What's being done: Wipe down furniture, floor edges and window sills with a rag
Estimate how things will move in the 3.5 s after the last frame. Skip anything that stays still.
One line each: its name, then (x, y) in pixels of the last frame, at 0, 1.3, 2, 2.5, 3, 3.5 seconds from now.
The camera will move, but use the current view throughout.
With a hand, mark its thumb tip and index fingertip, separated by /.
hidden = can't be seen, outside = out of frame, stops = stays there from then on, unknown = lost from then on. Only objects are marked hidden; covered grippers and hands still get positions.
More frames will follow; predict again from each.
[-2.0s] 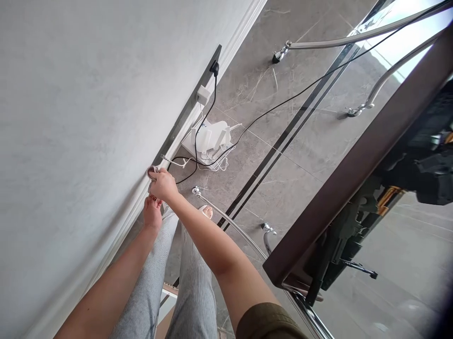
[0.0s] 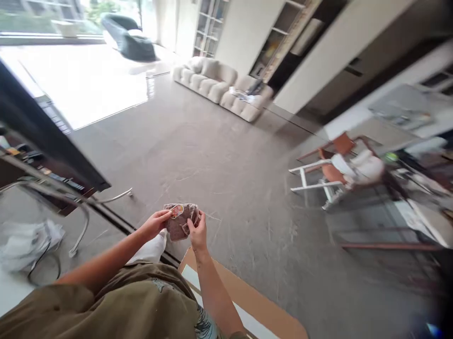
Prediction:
gray-mauve rag: (180, 223) (227, 102) (207, 64) (191, 49) (180, 36) (182, 34)
small oval toy case with red picture: (176, 211) (218, 96) (202, 63) (187, 48) (177, 35) (180, 33)
left hand: (174, 212)/(177, 214) (218, 95)/(217, 101) (202, 60)/(200, 66) (187, 46)/(187, 51) (173, 43)/(173, 46) (175, 28)/(175, 32)
right hand: (187, 218)/(194, 211) (227, 98)/(227, 99) (204, 60)/(203, 66) (189, 45)/(189, 51) (179, 32)/(179, 37) (181, 31)/(181, 35)

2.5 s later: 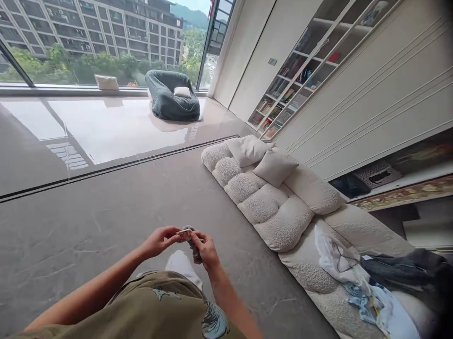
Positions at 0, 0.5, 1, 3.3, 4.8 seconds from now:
gray-mauve rag: (194, 247) (209, 132) (227, 111) (249, 75) (236, 89)
small oval toy case with red picture: (184, 233) (204, 128) (226, 109) (248, 75) (235, 88)
white ribbed cabinet door: (239, 57) (239, 57) (239, 57) (238, 67) (228, 77)
left hand: (181, 237)/(183, 237) (187, 143)/(185, 147) (217, 101)/(217, 105) (244, 72)/(245, 73) unknown
right hand: (191, 233)/(189, 237) (210, 124)/(209, 131) (228, 106)/(227, 111) (249, 74)/(248, 76) (236, 88)/(236, 90)

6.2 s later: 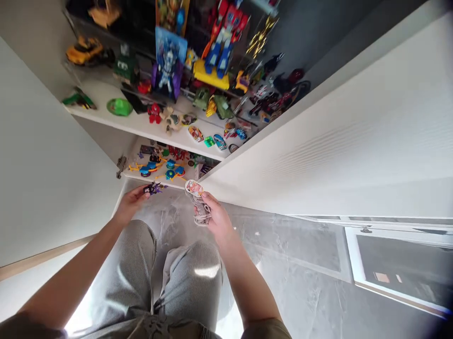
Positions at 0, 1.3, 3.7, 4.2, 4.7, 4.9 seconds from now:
gray-mauve rag: (201, 212) (190, 197) (180, 223) (183, 221) (187, 219) (188, 218)
small oval toy case with red picture: (194, 189) (207, 132) stops
small purple toy figure: (154, 188) (189, 101) hidden hidden (188, 104) (188, 104)
left hand: (152, 193)/(152, 186) (194, 110)/(181, 98) (171, 200)/(172, 203) (173, 204)/(176, 205) (181, 196)/(179, 198) (184, 186)/(184, 190)
right hand: (200, 194)/(199, 195) (189, 183)/(188, 176) (176, 218)/(177, 214) unknown

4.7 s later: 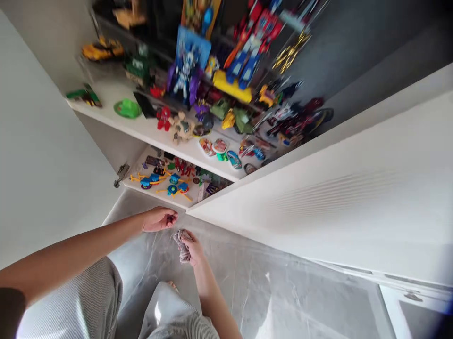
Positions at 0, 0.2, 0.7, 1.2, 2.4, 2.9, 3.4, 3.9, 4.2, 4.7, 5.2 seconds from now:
gray-mauve rag: (183, 246) (185, 244) (184, 249) (182, 246) (181, 259) (176, 252) (180, 247) (189, 219) (180, 225) (182, 230) (158, 202)
left hand: (180, 216)/(177, 218) (185, 206)/(185, 210) (195, 146)/(204, 146) unknown
right hand: (180, 235)/(181, 231) (181, 235)/(183, 230) (181, 240)/(182, 233) (179, 239)/(179, 230) (179, 251)/(177, 246) (174, 245)/(173, 240) (178, 237)/(181, 227) (181, 216)/(183, 211) (169, 226)/(173, 221) (178, 227)/(176, 225) (163, 208)/(158, 201)

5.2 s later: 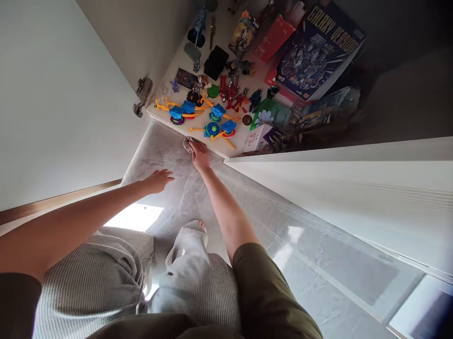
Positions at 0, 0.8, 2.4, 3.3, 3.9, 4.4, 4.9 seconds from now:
gray-mauve rag: (189, 145) (189, 180) (142, 223) (147, 234) (147, 234) (144, 225) (140, 177)
white ribbed cabinet door: (60, 113) (60, 113) hidden hidden outside (55, 53) (55, 53)
left hand: (164, 182)/(174, 182) (156, 188)/(170, 181) unknown
right hand: (194, 153)/(189, 143) (195, 188)/(187, 177) (151, 229)/(141, 219) (269, 235)/(266, 196) (362, 113)/(371, 58) (152, 229)/(145, 215) (150, 170)/(146, 165)

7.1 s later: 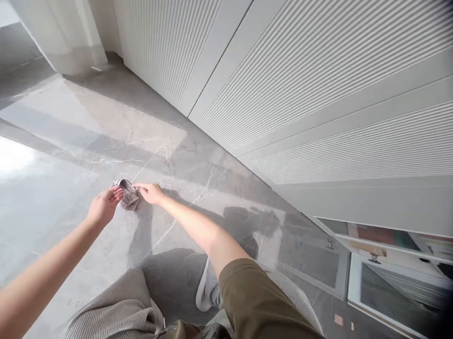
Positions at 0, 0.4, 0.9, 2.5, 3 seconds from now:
gray-mauve rag: (127, 194) (150, 205) hidden hidden hidden
right hand: (139, 190)/(128, 187) (217, 197)/(217, 195) (370, 247)/(357, 241) (435, 291)/(431, 289) unknown

